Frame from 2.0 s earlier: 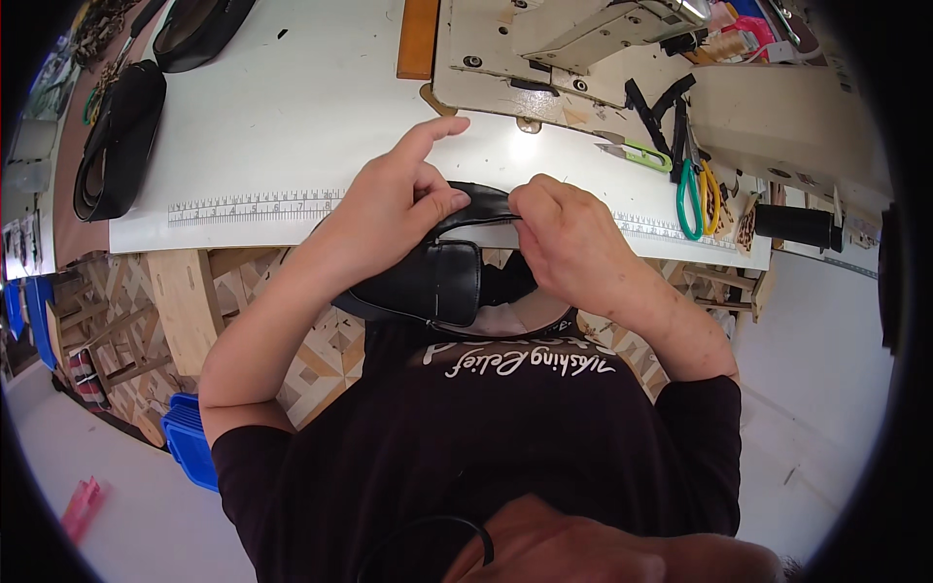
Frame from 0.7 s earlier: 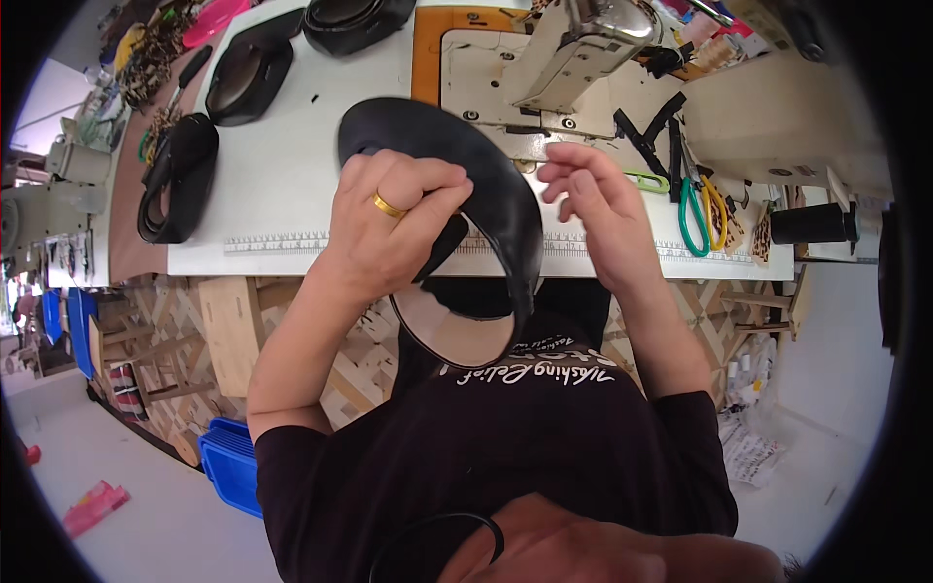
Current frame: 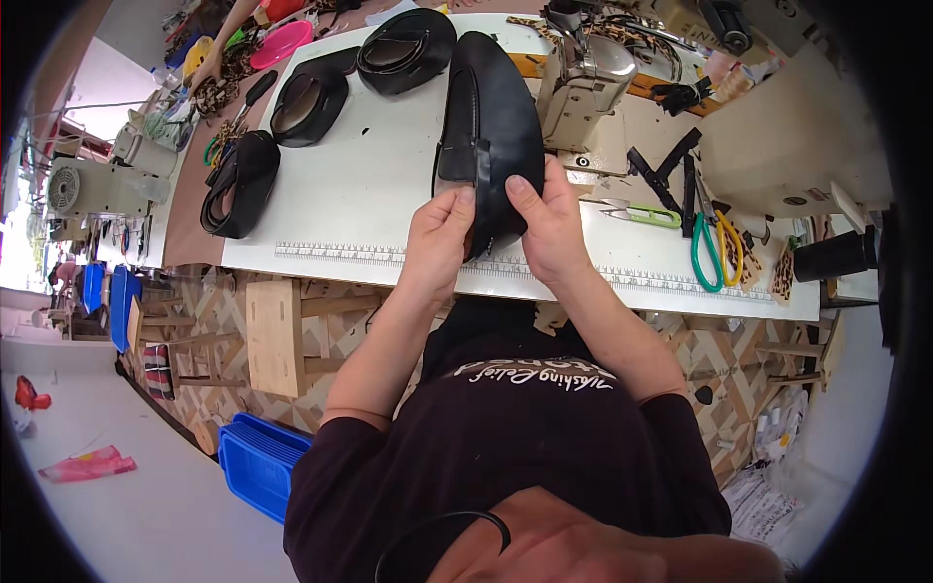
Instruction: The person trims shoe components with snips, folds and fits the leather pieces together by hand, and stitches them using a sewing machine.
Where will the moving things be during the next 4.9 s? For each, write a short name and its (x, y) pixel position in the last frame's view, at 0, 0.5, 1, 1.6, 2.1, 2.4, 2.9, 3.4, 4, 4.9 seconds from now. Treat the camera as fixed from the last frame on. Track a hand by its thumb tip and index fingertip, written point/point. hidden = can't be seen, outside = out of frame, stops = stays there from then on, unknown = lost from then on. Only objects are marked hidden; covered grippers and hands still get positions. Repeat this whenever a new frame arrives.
black leather shoe upper: (488, 138) (506, 136) (503, 127) (548, 60) (646, 46) (647, 40) (642, 40) (637, 36) (629, 34) (649, 57)
left hand: (466, 187)/(487, 200) (489, 196)/(484, 198) (501, 183)/(501, 190) (524, 31)/(517, 53) (632, 34)/(608, 38) (649, 21)/outside (634, 24)/outside (619, 13)/outside (599, 2)/outside (651, 61)/(640, 76)
right hand: (511, 176)/(508, 153) (516, 199)/(513, 175) (526, 173)/(520, 145) (658, 76)/(673, 49) (698, 91)/(697, 73) (704, 64)/(696, 44) (698, 62)/(692, 44) (694, 60)/(688, 38) (699, 66)/(691, 41) (697, 46)/(668, 7)

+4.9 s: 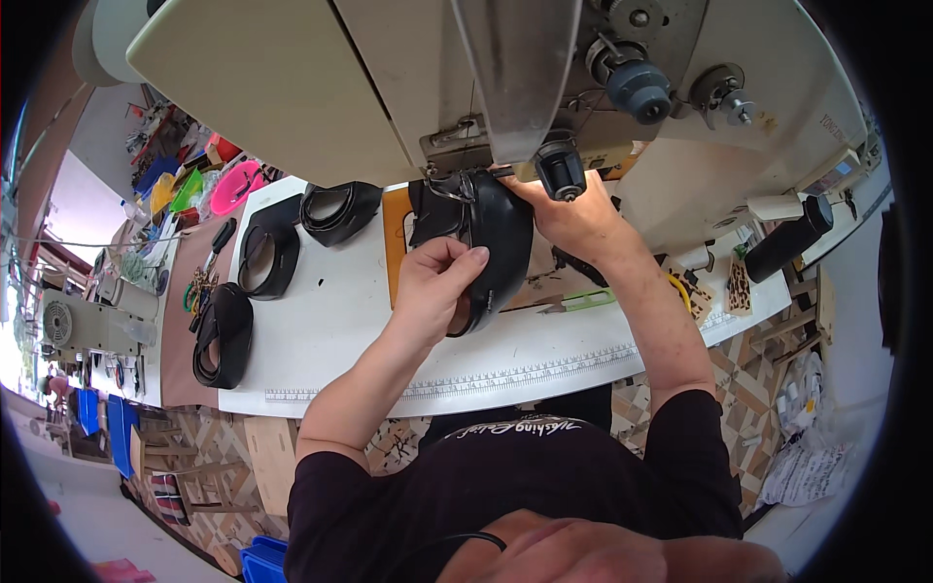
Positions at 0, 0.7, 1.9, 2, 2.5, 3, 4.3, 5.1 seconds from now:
black leather shoe upper: (481, 240) (485, 236) (498, 232) (499, 231) (495, 230) (496, 223) (485, 221) (500, 233)
right hand: (534, 193)/(493, 176) (534, 193)/(517, 169) (512, 252)/(517, 212) (509, 249)/(514, 210) (510, 249)/(514, 208) (501, 227)/(512, 186) (495, 193)/(517, 197) (515, 175)/(525, 191)

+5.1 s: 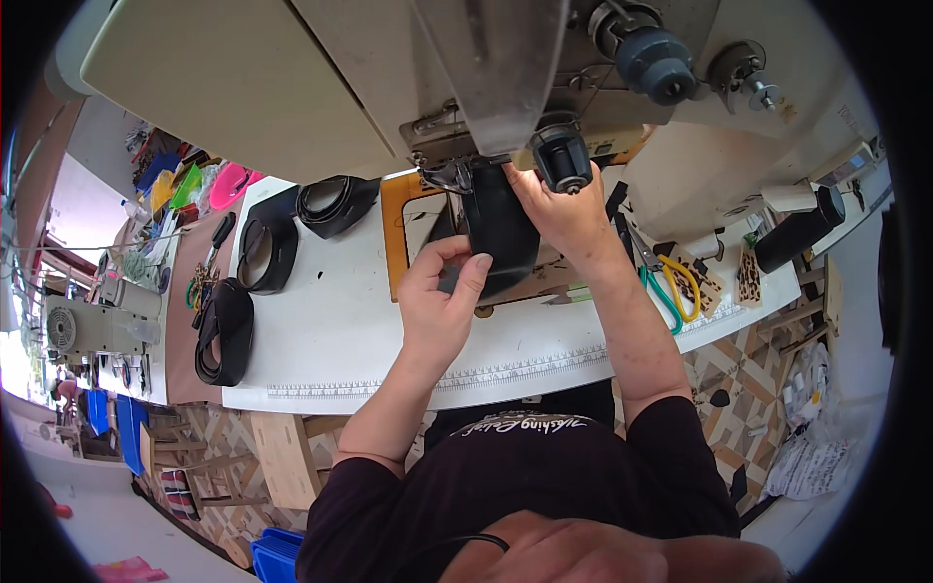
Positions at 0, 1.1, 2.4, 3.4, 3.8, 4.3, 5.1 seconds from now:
black leather shoe upper: (496, 230) (508, 240) (496, 240) (485, 241) (478, 248) (497, 246) (513, 273)
left hand: (486, 256)/(475, 245) (484, 239)/(467, 230) (474, 238)/(465, 227) (463, 230)/(455, 220) (423, 190)/(416, 167) (449, 229)/(438, 213) (482, 362)/(470, 348)
right hand: (512, 165)/(524, 183) (504, 273)/(496, 250) (495, 252)/(486, 226) (497, 241)/(483, 222) (528, 248)/(528, 200) (545, 162)/(550, 130) (573, 340)/(568, 327)

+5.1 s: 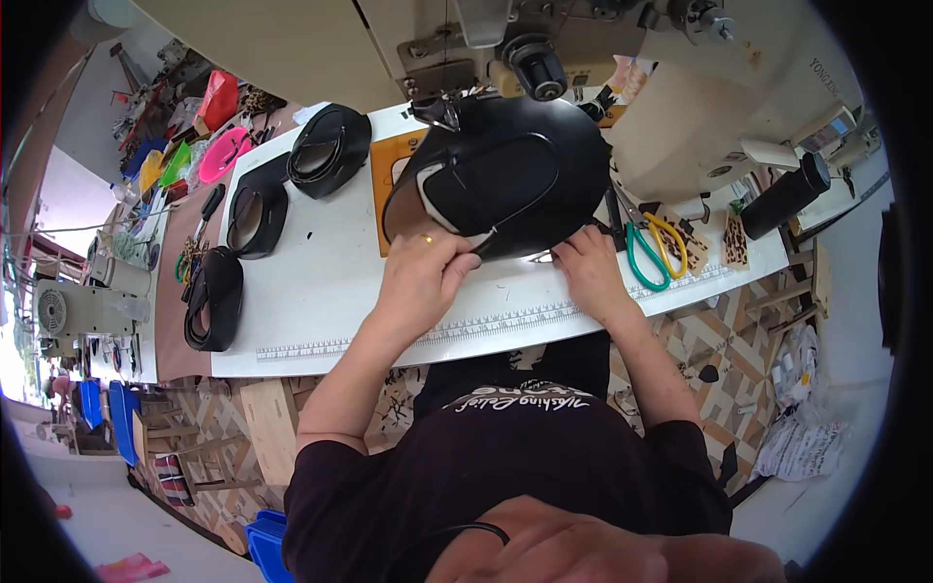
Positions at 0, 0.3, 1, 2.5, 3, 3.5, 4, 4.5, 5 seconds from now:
black leather shoe upper: (503, 178) (383, 295) (366, 309) (369, 310) (371, 310) (371, 314) (217, 323) (198, 235) (180, 227)
green thread snips: (548, 258) (530, 262) (412, 311) (412, 310) (414, 311) (415, 307) (398, 297) (385, 311) (273, 243)
left hand: (475, 266)/(463, 253) (328, 329)/(347, 325) (340, 324)/(328, 303) (345, 324)/(330, 304) (347, 324)/(332, 304) (347, 328)/(331, 306) (220, 352)/(209, 330) (217, 241)/(207, 229) (187, 252)/(183, 250)
right hand: (564, 262)/(557, 249) (536, 267)/(539, 260) (423, 315)/(414, 302) (420, 318)/(420, 304) (423, 321)/(422, 306) (416, 317)/(420, 307) (388, 308)/(388, 291) (380, 320)/(375, 311) (268, 259)/(269, 238)

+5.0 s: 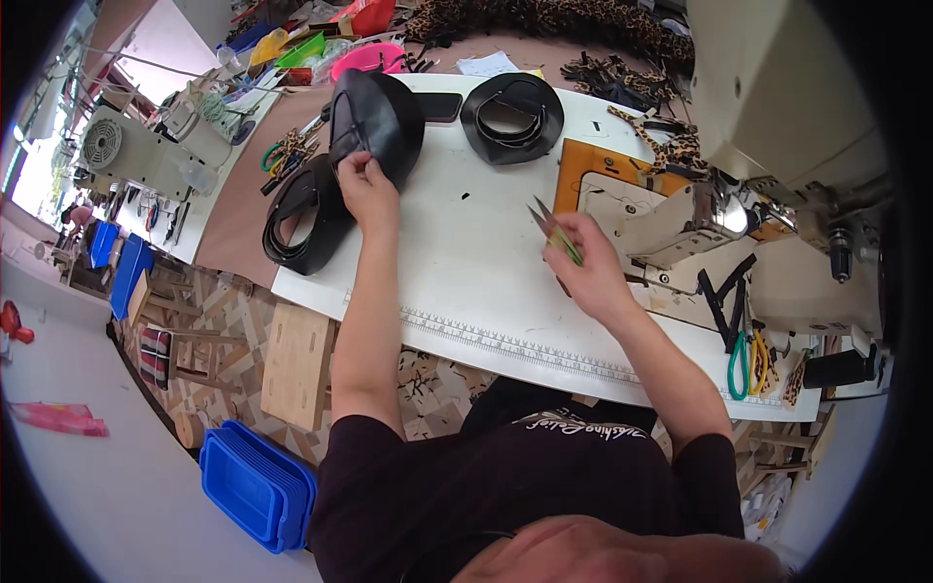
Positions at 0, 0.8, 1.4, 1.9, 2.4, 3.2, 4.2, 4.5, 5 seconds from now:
black leather shoe upper: (373, 124) (353, 123) (356, 126) (359, 124) (356, 122) (384, 128) (401, 145) stops
green thread snips: (557, 233) (377, 88) (373, 81) (370, 82) (341, 116) (405, 286) (686, 335) (664, 329) (661, 329)
black leather shoe upper: (512, 117) (512, 117) (512, 117) (512, 117) (512, 117) (512, 117) (648, 312) (608, 310) (607, 313)
left hand: (368, 160)/(362, 155) (341, 145)/(337, 148) (343, 144)/(339, 147) (340, 144)/(336, 146) (336, 146)/(332, 149) (372, 163)/(361, 138) (684, 410)/(696, 399) (690, 527)/(697, 520) (678, 475)/(685, 466)
right hand: (545, 249)/(551, 223) (377, 98)/(390, 89) (374, 86)/(382, 82) (375, 86)/(386, 84) (341, 121)/(351, 113) (379, 317)/(364, 397) (675, 335)/(676, 323) (646, 338)/(653, 322) (655, 338)/(655, 319)

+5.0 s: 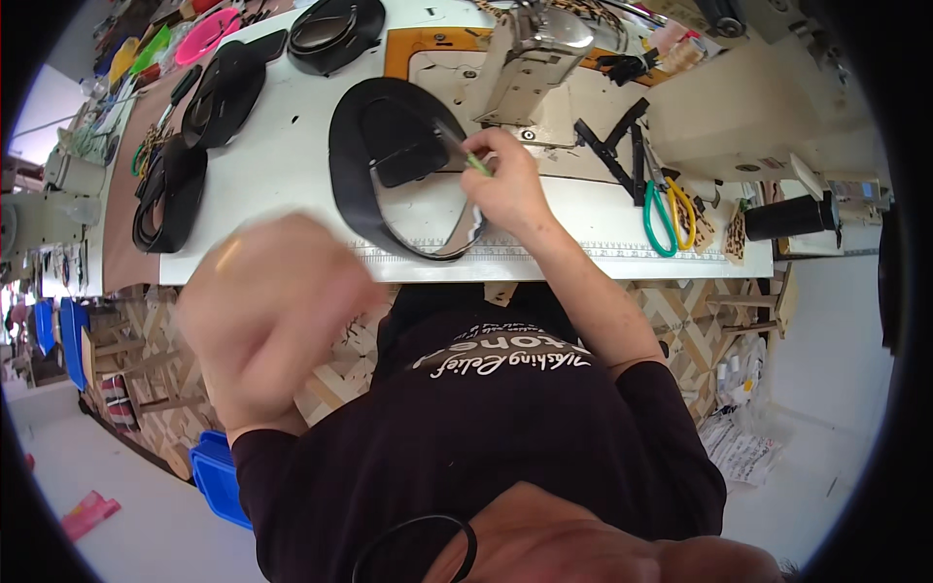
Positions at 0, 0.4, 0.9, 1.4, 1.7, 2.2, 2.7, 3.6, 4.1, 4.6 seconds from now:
green thread snips: (474, 160) (462, 198) (460, 200) (438, 195) (449, 180) (409, 178) (411, 177) (510, 165) (532, 172) (532, 172)
black leather shoe upper: (401, 163) (394, 146) (393, 169) (367, 131) (356, 139) (363, 117) (353, 136) (495, 173) (467, 201) (424, 244)
white tape backing strip: hidden hidden hidden hidden (410, 239) (191, 244) (126, 286) hidden hidden hidden
left hand: (354, 344)/(367, 324) (415, 197)/(404, 191) (393, 209)/(398, 209) (381, 204)/(381, 202) (385, 227)/(387, 226) (108, 267)/(103, 260) (80, 327)/(82, 329) (457, 241)/(473, 214) (420, 180)/(410, 156) (379, 164)/(378, 146)
right hand: (467, 174)/(462, 151) (431, 198)/(432, 156) (397, 208)/(407, 168) (393, 196)/(403, 176) (412, 179)/(426, 160) (402, 166)/(391, 148) (412, 148)/(411, 141) (573, 185)/(583, 165) (522, 204)/(531, 177) (421, 185)/(419, 159)

